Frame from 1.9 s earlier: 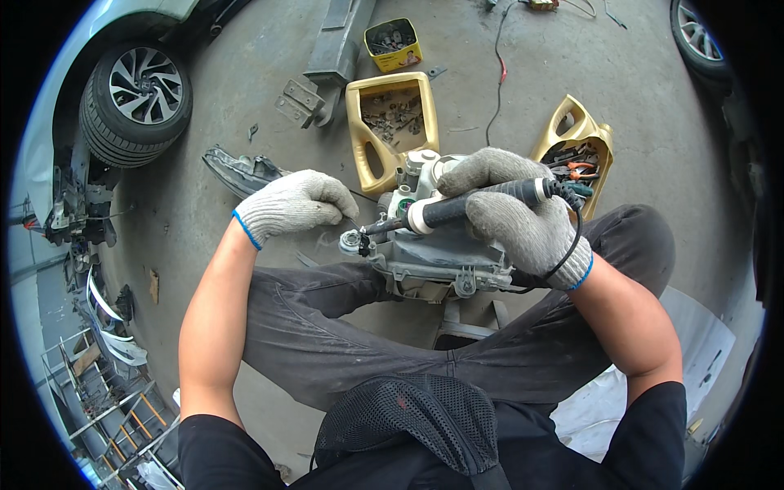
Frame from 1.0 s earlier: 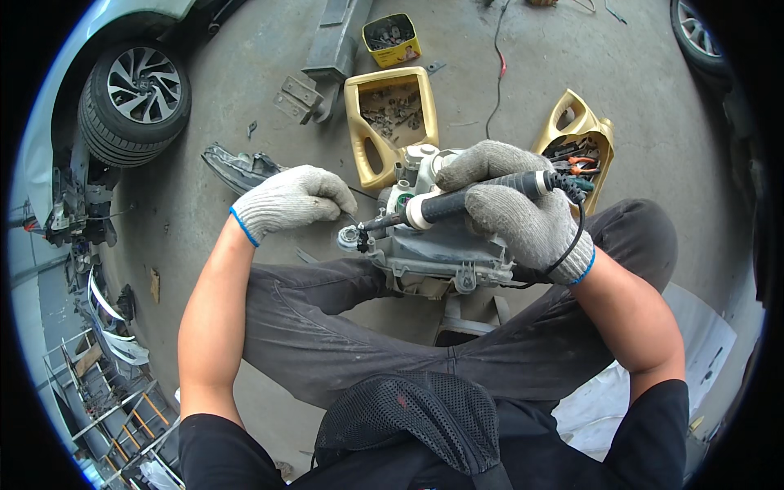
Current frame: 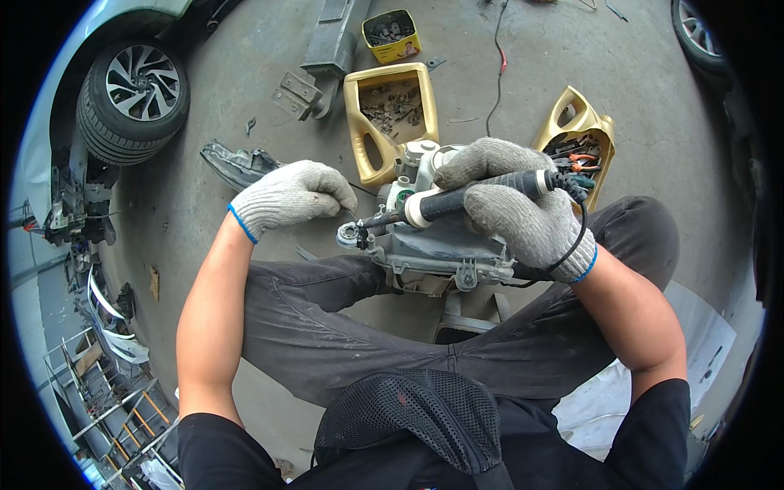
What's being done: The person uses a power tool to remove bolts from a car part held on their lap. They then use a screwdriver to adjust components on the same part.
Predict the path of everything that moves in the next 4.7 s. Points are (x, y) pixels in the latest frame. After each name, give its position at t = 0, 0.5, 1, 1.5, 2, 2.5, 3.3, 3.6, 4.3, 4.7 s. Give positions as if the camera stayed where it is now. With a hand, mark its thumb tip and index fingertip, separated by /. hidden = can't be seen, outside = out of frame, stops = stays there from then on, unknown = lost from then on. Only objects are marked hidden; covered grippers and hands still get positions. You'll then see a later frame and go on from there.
right hand: (461, 200)/(448, 186) (462, 204)/(446, 184) (462, 201)/(448, 186) (463, 199)/(447, 184) (463, 194)/(447, 181) (472, 191)/(445, 171) (489, 191)/(460, 160) (494, 207)/(454, 166) (485, 224)/(447, 184) (484, 219)/(445, 179)

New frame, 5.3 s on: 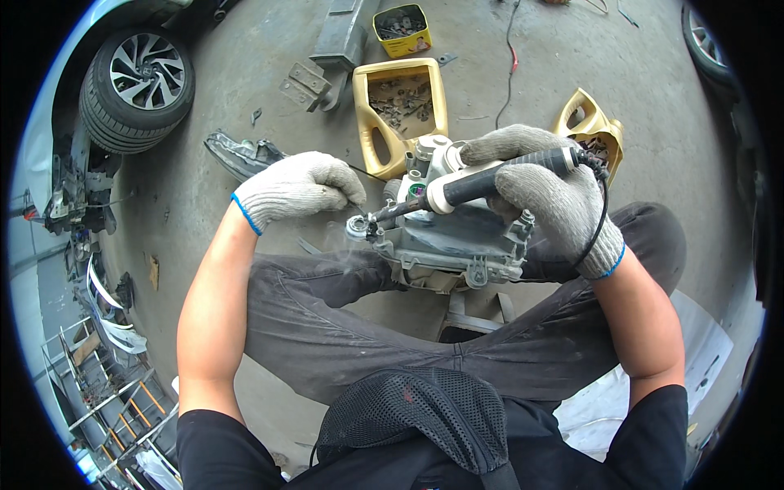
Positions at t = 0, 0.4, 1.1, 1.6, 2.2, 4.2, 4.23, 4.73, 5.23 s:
thin black plastic welding rod: (359, 171) (358, 170) (359, 168) (360, 168) (362, 170) (362, 193) stops
right hand: (502, 174)/(470, 156) (507, 156)/(475, 153) (501, 153)/(474, 152) (502, 149)/(477, 150) (494, 146)/(475, 151) (503, 165)/(474, 157) (504, 165)/(475, 156) (507, 156)/(473, 152) (505, 156)/(475, 153)

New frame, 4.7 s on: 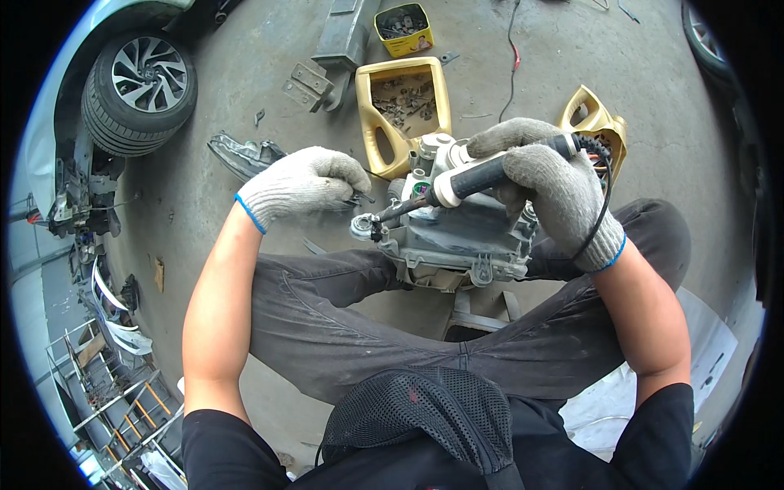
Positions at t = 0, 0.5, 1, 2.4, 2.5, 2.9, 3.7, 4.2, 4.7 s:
black and white soldering iron: (475, 179) (475, 176) (477, 178) (472, 196) (470, 203) (478, 195) (475, 210) (477, 220) (466, 252)
thin black plastic welding rod: (364, 195) (362, 196) (364, 173) stops
right hand: (510, 153)/(476, 150) (509, 153)/(478, 151) (506, 147)/(482, 157) (489, 183)/(478, 177) (489, 188)/(475, 174) (490, 194)/(476, 181) (486, 213)/(473, 179) (484, 231)/(474, 210) (483, 271)/(455, 240)

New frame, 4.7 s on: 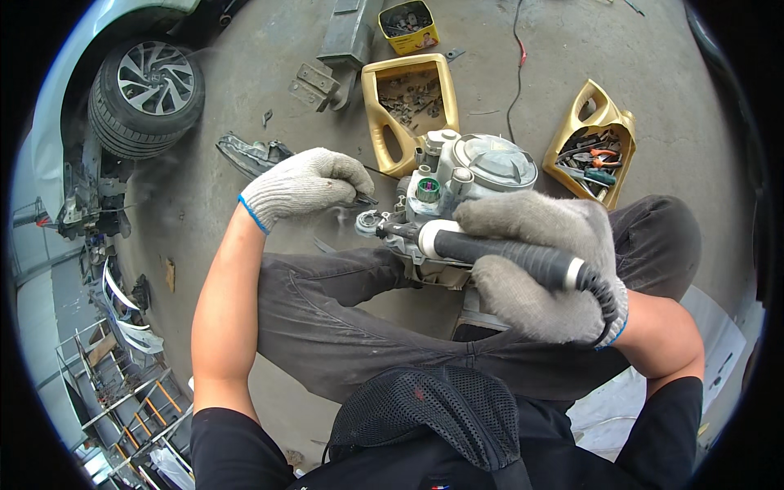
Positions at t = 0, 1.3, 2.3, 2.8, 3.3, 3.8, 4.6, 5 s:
black and white soldering iron: (472, 249) (477, 197) (502, 92) (464, 99) (458, 98) (551, 175) (530, 181) (541, 158)
grey car headlight housing: (464, 214) (464, 214) (464, 214) (480, 221) (447, 202) (486, 228) (450, 256) (473, 254)
thin black plastic welding rod: (372, 170) (373, 169) (346, 134) (382, 140) (415, 146) (443, 153) (457, 134) (438, 94)
left hand: (346, 201)/(362, 195) (345, 203)/(361, 200) (325, 154)/(334, 141) (328, 205)/(329, 217) (382, 209)/(394, 201) (395, 184)/(405, 183) (348, 163)/(362, 170) (282, 152)/(293, 141)
right hand: (489, 268)/(460, 237) (485, 199)/(474, 178) (519, 117)/(517, 76) (461, 107)/(458, 76) (460, 121)/(456, 91) (522, 187)/(539, 153) (488, 251)/(512, 196) (508, 220)/(535, 163)

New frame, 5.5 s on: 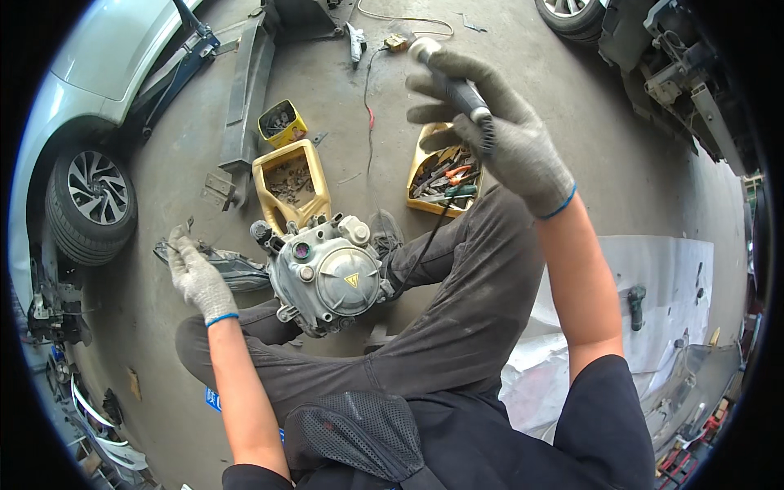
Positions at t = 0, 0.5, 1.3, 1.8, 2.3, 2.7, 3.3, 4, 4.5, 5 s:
black and white soldering iron: (451, 83) (376, 51) (247, 60) (332, 137) (358, 181) (354, 199) (348, 204) (347, 219) (349, 220) (352, 224)
thin black plastic welding rod: (187, 229) (174, 254) (236, 266) (276, 273) (276, 264) (277, 260) (277, 255) stops
left hand: (181, 235)/(182, 225) (131, 215)/(126, 198) (195, 243)/(194, 230) (272, 287)/(272, 275) (277, 280)/(275, 270) (278, 273)/(273, 262) (277, 270)/(272, 259) (279, 271)/(272, 260) stops
right hand: (460, 120)/(440, 58) (378, 81)/(367, 81) (225, 148)/(228, 129) (373, 149)/(367, 135) (399, 178)/(397, 168) (383, 201)/(387, 188) (369, 210)/(379, 197) (368, 228)/(379, 213) (370, 234)/(383, 218) (367, 238)/(385, 222)

